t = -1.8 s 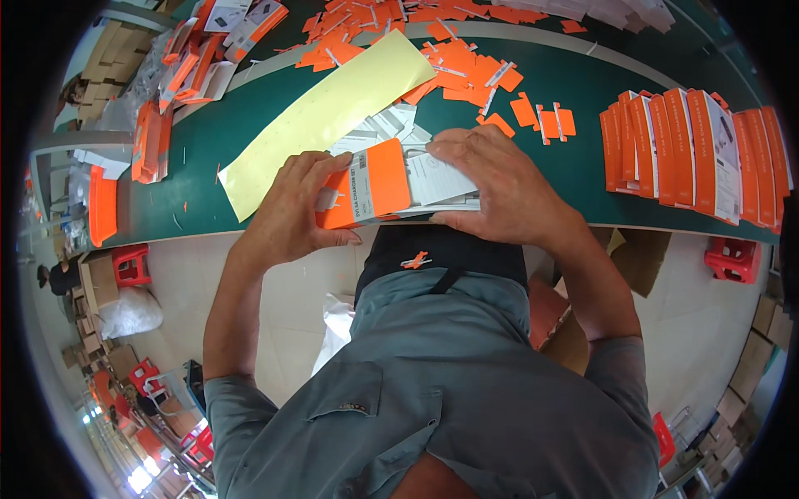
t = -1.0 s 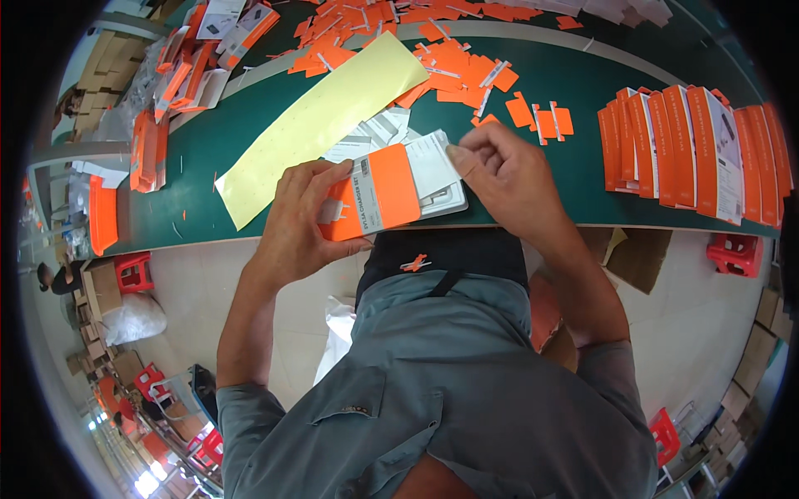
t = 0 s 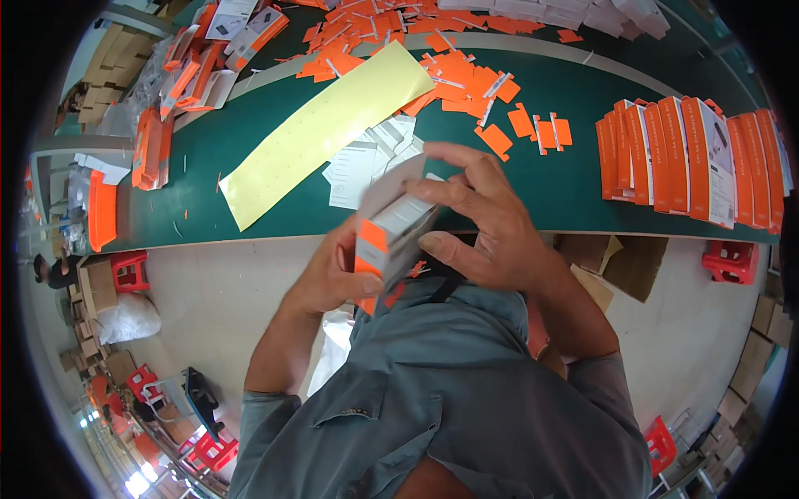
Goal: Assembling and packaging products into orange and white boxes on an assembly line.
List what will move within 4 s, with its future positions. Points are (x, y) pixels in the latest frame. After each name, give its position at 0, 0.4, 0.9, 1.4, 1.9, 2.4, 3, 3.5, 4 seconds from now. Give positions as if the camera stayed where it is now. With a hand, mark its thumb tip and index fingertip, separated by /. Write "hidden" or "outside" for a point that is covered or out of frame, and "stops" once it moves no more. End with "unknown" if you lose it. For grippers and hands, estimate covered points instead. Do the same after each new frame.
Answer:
orange and white product box: (395, 237) (417, 287) (418, 291) (407, 301) (408, 304) (413, 309) (418, 234) (382, 222) (380, 216)
long yellow sticker sheet: (322, 130) (322, 130) (322, 130) (322, 130) (322, 130) (322, 130) (322, 130) (329, 123) (300, 135)
left hand: (377, 285)/(393, 211) (390, 280)/(387, 245) (400, 280)/(399, 262) (399, 275)/(397, 264) (409, 274)/(411, 265) (412, 278)/(417, 269) (299, 238)/(307, 232) (245, 218)/(250, 226) (193, 232)/(201, 215)
right hand: (425, 231)/(419, 186) (441, 294)/(432, 263) (449, 278)/(447, 257) (451, 273)/(447, 260) (440, 270)/(437, 260) (445, 271)/(446, 269) (471, 196)/(467, 183) (405, 151)/(395, 126) (338, 161)/(323, 144)

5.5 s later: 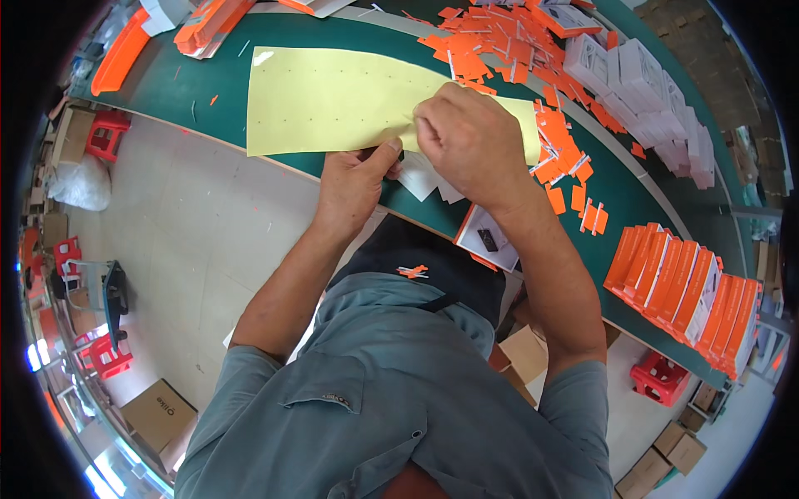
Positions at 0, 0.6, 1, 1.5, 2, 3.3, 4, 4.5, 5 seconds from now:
orange and white product box: (489, 232) (489, 232) (504, 218) (502, 217) (506, 226) (712, 292) (710, 302) stops
long yellow sticker sheet: (381, 104) (410, 122) stops
white plastic charger tray: hidden hidden hidden hidden hidden hidden (628, 67) (532, 189) (493, 211)
white paper leaflet: hidden hidden hidden hidden hidden hidden (413, 183) (402, 178) (470, 194)
left hand: (395, 139)/(400, 143) (463, 199)/(469, 170) (500, 184)/(526, 146) (496, 183)/(530, 149) (489, 209)/(518, 185) (476, 271)/(520, 205) (394, 230)/(407, 204) (374, 203)/(388, 193) (433, 209)/(458, 200)
right hand: (428, 120)/(428, 114) (550, 179)/(548, 171) (537, 179)/(539, 174) (531, 186)/(535, 178) (521, 208)/(529, 180) (693, 302)/(726, 303) (622, 76)/(647, 65) (544, 230)/(555, 211) (479, 264)/(504, 233)

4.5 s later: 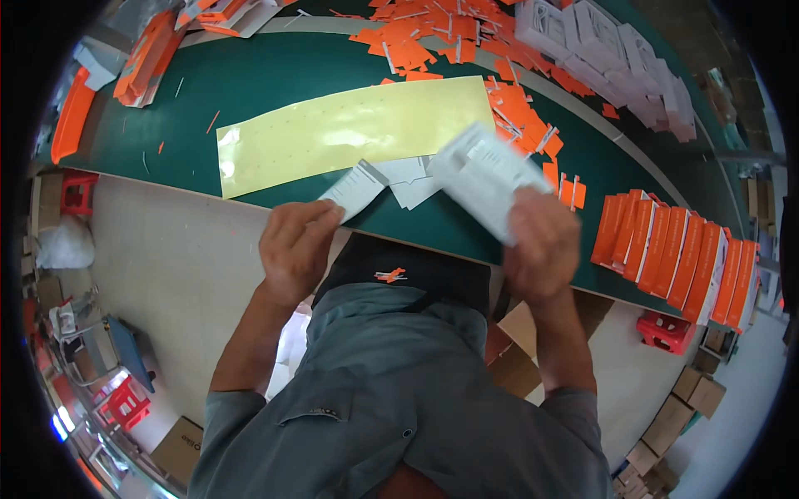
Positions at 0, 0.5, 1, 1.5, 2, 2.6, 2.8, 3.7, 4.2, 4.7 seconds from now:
white plastic charger tray: (491, 180) (457, 206) (454, 199) (448, 204) (466, 219) (485, 230) (481, 222) (491, 217) (485, 215) (504, 239)
white paper leaflet: (353, 192) (424, 198) (446, 205) (440, 202) (463, 219) (485, 230) (477, 217) (484, 212) (486, 210) hidden
orange and white product box: hidden hidden hidden hidden outside (363, 102) (366, 160) (397, 211) (396, 207) (413, 227)
left hand: (331, 223)/(341, 212) (388, 222)/(410, 211) (456, 251)/(463, 227) (438, 270)/(438, 228) outside (298, 146)/(302, 112) (323, 222)/(325, 170) (366, 260)/(369, 186) (366, 253)/(369, 185) (376, 266)/(395, 206)
right hand: (511, 221)/(519, 201) (452, 262)/(471, 227) (458, 255)/(482, 211) (454, 210)/(454, 169) (469, 202)/(483, 167) (481, 274)/(489, 198) (475, 261)/(485, 189) (465, 252)/(486, 188) (469, 252)/(482, 195) (471, 267)/(500, 203)

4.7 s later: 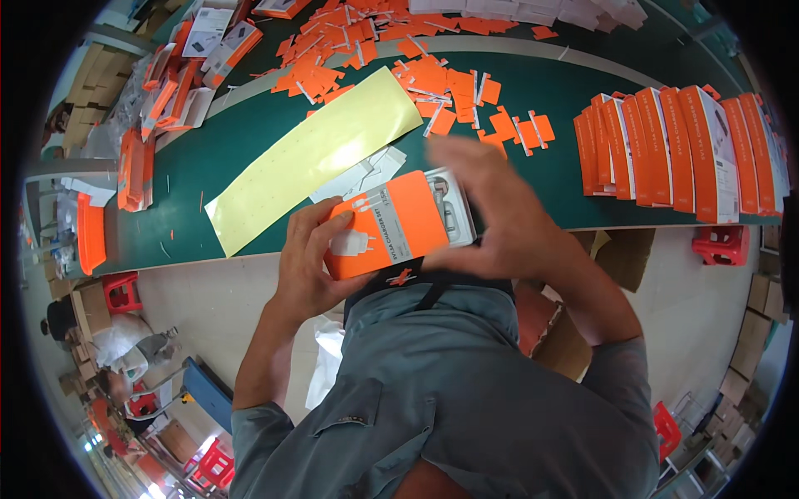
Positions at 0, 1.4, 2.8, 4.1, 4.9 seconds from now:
long yellow sticker sheet: (312, 155) (312, 155) (312, 155) (312, 155) (294, 146)
orange and white product box: (385, 226) (415, 295) (415, 312) (437, 203) (412, 212)
left hand: (369, 271)/(353, 214) (395, 283)/(394, 267) (399, 281)/(401, 280) (238, 250)/(245, 251) (204, 257)/(211, 235)
right hand: (431, 246)/(424, 175) (446, 269)/(446, 253) (447, 274)/(445, 272) (472, 168)/(470, 151) (327, 172)/(323, 167)

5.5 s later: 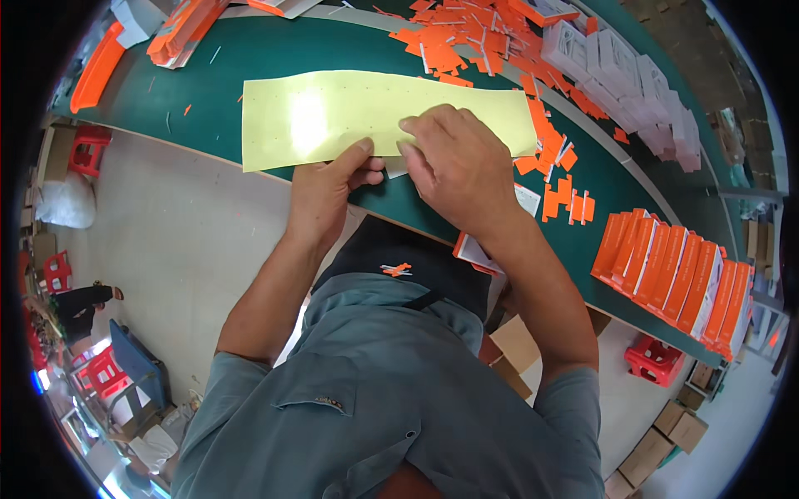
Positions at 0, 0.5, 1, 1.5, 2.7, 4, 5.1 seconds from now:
long yellow sticker sheet: (385, 116) (386, 115) (411, 115) stops
orange and white product box: (494, 232) (494, 232) (494, 232) (498, 224) (499, 229) (723, 306) (717, 293)
left hand: (365, 140)/(366, 136) (382, 146)/(387, 140) (369, 161)/(377, 166) (498, 192)/(512, 153) (492, 204)/(518, 176) (494, 316)/(532, 247) (444, 224)/(454, 192)
right hand: (410, 147)/(412, 136) (404, 140)/(405, 131) (507, 153)/(507, 147) (536, 183)/(535, 177) (516, 220)/(529, 185) (687, 309)/(731, 314) (598, 79)/(613, 63)

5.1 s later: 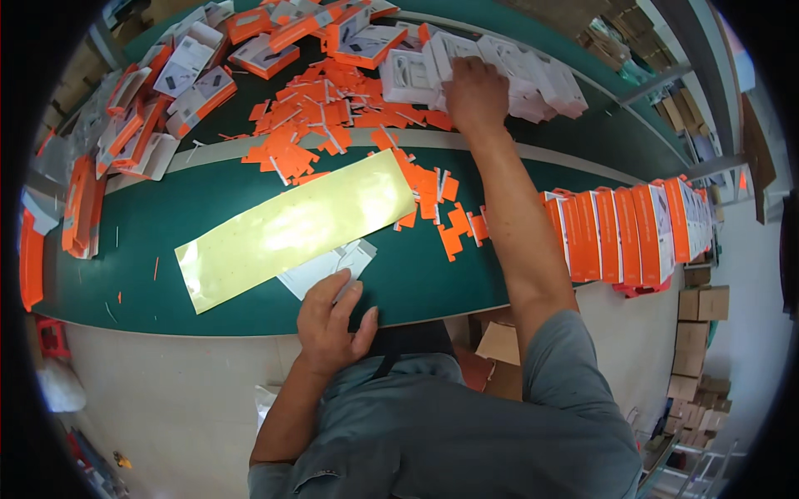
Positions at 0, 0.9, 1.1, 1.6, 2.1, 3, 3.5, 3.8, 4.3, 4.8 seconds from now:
white plastic charger tray: (454, 57) (404, 261) (385, 275) (383, 276) (391, 296) (393, 292) (401, 280) (413, 263) (420, 314) hidden
white paper leaflet: hidden (321, 290) (307, 310) (379, 275) (394, 293) (392, 290) (400, 278) (414, 262) hidden hidden
orange and white product box: hidden hidden hidden hidden (212, 92) (286, 243) (323, 235) (324, 278) (354, 305) (366, 328)
left hand: (366, 308)/(357, 284) (315, 334)/(308, 310) (287, 336)/(291, 322) (379, 311)/(375, 285) (198, 121)/(191, 103) (328, 315)/(364, 292) (296, 291)/(306, 207) (311, 333)/(304, 249) (335, 357)/(337, 277) (371, 384)/(355, 301)
right hand: (448, 86)/(456, 62) (401, 311)/(406, 280) (387, 334)/(389, 302) (395, 264)/(391, 231) (394, 323)/(392, 261) (401, 320)/(381, 276) (411, 308)/(400, 263) (418, 299)/(417, 248) (394, 348)/(398, 285) (391, 350)/(394, 295)

